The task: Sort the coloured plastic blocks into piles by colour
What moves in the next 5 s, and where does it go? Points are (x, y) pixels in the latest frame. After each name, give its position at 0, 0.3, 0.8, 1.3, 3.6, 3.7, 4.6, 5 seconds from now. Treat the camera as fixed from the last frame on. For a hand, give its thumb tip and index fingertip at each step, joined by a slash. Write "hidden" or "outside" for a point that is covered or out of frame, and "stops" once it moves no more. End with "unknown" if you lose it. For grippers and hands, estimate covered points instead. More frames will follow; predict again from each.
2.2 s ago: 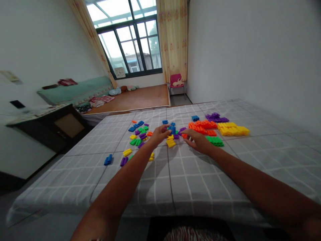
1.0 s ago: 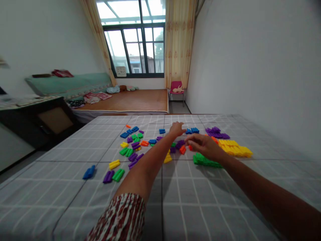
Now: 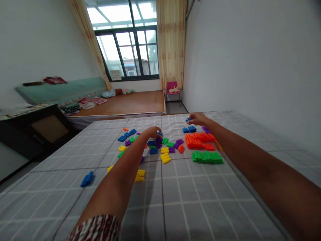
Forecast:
blue plastic block: (189, 120) (198, 121) (198, 123) (199, 123) (193, 130) (193, 130) hidden hidden
blue plastic block: (160, 133) (176, 128) (182, 127) (186, 128) (183, 128) stops
blue plastic block: (132, 132) (132, 132) (132, 132) (132, 132) (133, 133) (133, 134) (181, 122) (197, 125)
blue plastic block: (122, 139) (122, 139) (122, 139) (122, 139) (125, 140) (126, 140) (152, 132) (173, 133)
left hand: (160, 136)/(161, 132) (177, 133)/(174, 128) (182, 131)/(182, 125) (186, 133)/(186, 125) (126, 144)/(128, 138) (127, 145)/(129, 139) (151, 136)/(151, 129) (172, 138)/(173, 131)
right hand: (187, 124)/(189, 122) (199, 123)/(199, 123) (199, 124)/(200, 124) (195, 124)/(199, 127) (139, 135)/(135, 133) (138, 134)/(133, 132) (179, 121)/(182, 121) (198, 124)/(200, 125)

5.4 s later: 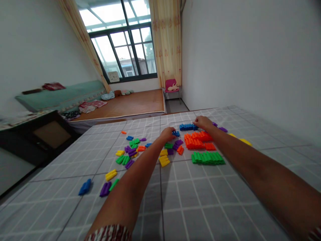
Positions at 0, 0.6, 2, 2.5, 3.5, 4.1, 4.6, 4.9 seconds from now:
blue plastic block: (148, 145) (148, 145) (152, 142) (162, 138) (188, 131) (188, 133) hidden hidden
blue plastic block: (152, 155) (152, 155) (152, 155) (152, 155) (152, 155) (147, 154) (155, 141) (161, 138)
left hand: (175, 138)/(175, 131) (181, 135)/(180, 130) (141, 154)/(141, 145) (162, 139)/(161, 137) (147, 142)/(150, 141) (143, 156)/(144, 152) (155, 142)/(156, 140) (162, 140)/(161, 136)
right hand: (194, 123)/(196, 123) (196, 123)/(196, 124) (153, 140)/(150, 138) (164, 142)/(158, 135) (190, 128)/(190, 127) (150, 160)/(150, 154) (158, 142)/(153, 140) (161, 143)/(156, 138)

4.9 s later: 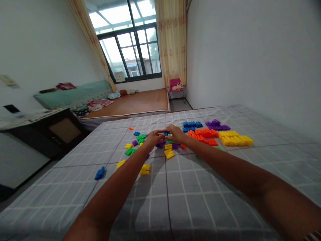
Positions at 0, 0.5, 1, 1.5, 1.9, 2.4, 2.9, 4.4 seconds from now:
blue plastic block: (136, 133) (136, 133) (136, 133) (136, 133) (136, 133) (137, 134) (179, 124) (184, 126)
blue plastic block: (166, 133) (192, 123) (192, 128) hidden hidden hidden hidden hidden
left hand: (167, 135)/(166, 132) (169, 138)/(168, 135) (157, 140)/(159, 139) (131, 141)/(135, 139) (127, 136)/(131, 134) (138, 136)/(141, 133) (179, 126)/(179, 126) (150, 142)/(155, 140)
right hand: (166, 138)/(161, 133) (192, 126)/(190, 124) (193, 124)/(191, 122) (175, 137)/(173, 138) (174, 146)/(172, 143) (168, 151)/(166, 149) (180, 158)/(176, 156) (175, 147)/(174, 144)

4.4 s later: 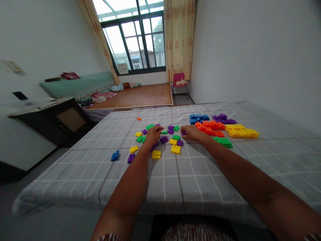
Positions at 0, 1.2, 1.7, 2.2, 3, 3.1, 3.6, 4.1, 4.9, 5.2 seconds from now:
purple plastic block: (184, 133) (183, 124) (233, 116) (227, 116) hidden hidden hidden hidden hidden hidden
purple plastic block: (155, 144) (155, 144) (155, 144) (155, 144) (155, 144) (155, 144) (149, 143) (189, 120) (220, 116) hidden
left hand: (160, 130)/(164, 129) (171, 138)/(171, 131) (170, 139)/(172, 137) (170, 140)/(172, 138) (144, 132)/(146, 129) (143, 132)/(145, 128) (141, 130)/(145, 127) (143, 130)/(145, 128) (144, 130)/(146, 129) (150, 132)/(154, 131)
right hand: (183, 136)/(181, 133) (185, 129)/(181, 121) (236, 117)/(234, 114) (230, 117)/(224, 114) (161, 138)/(156, 138) (158, 146)/(150, 147) (146, 146)/(147, 143) (190, 123)/(187, 120) (221, 117)/(218, 114) (183, 137)/(180, 137)

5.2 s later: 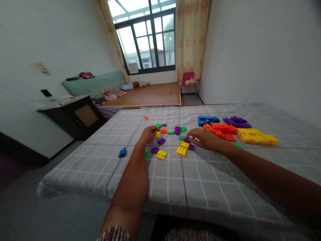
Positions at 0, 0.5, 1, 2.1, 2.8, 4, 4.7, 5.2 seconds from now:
purple plastic block: (161, 141) (162, 139) (173, 136) (224, 114) (228, 117) hidden hidden hidden
purple plastic block: (187, 140) (187, 139) (189, 134) (237, 117) (241, 118) hidden hidden hidden
purple plastic block: (178, 129) (178, 129) (178, 129) (178, 129) (178, 129) (178, 126) (246, 115) (239, 119)
purple plastic block: (177, 133) (177, 133) (177, 133) (177, 133) (177, 133) (177, 131) (189, 118) (232, 111)
left hand: (156, 131)/(160, 131) (163, 143)/(166, 139) (173, 138)/(176, 135) (223, 115)/(221, 113) (229, 111)/(224, 112) (180, 133)/(177, 129) (192, 120)/(189, 117) (232, 115)/(232, 111)
right hand: (190, 138)/(186, 138) (187, 135)/(182, 135) (188, 139)/(186, 136) (235, 117)/(237, 118) (245, 112)/(243, 114) (178, 128)/(177, 125) (243, 113)/(244, 115) (252, 114)/(250, 118)

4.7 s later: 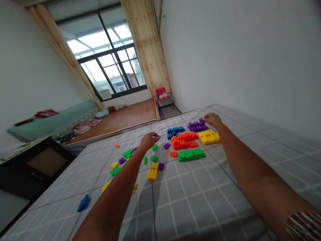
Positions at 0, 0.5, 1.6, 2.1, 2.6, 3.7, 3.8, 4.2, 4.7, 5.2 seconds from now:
purple plastic block: (156, 137) (190, 120) hidden hidden hidden hidden hidden hidden hidden hidden
purple plastic block: (161, 166) (161, 166) (161, 166) (161, 166) (160, 163) (205, 121) (204, 121) (197, 124) hidden hidden
purple plastic block: (167, 145) (167, 145) (167, 145) (167, 145) (167, 145) (167, 145) (167, 145) (173, 131) (192, 122) (192, 125)
left hand: (160, 138)/(158, 136) (191, 124)/(192, 120) (197, 133)/(200, 132) (133, 158)/(137, 155) (148, 172)/(152, 165) (166, 149)/(170, 145) (166, 149)/(169, 145) (175, 134)/(174, 129) (191, 124)/(191, 120) (179, 127)/(181, 123)
right hand: (199, 120)/(201, 120) (207, 118)/(208, 121) (223, 109)/(223, 111) (173, 147)/(171, 147) (160, 170)/(158, 165) (203, 118)/(202, 117) (202, 121)/(201, 119) (195, 126)/(199, 123) (221, 110)/(219, 112) (222, 111)/(220, 112)

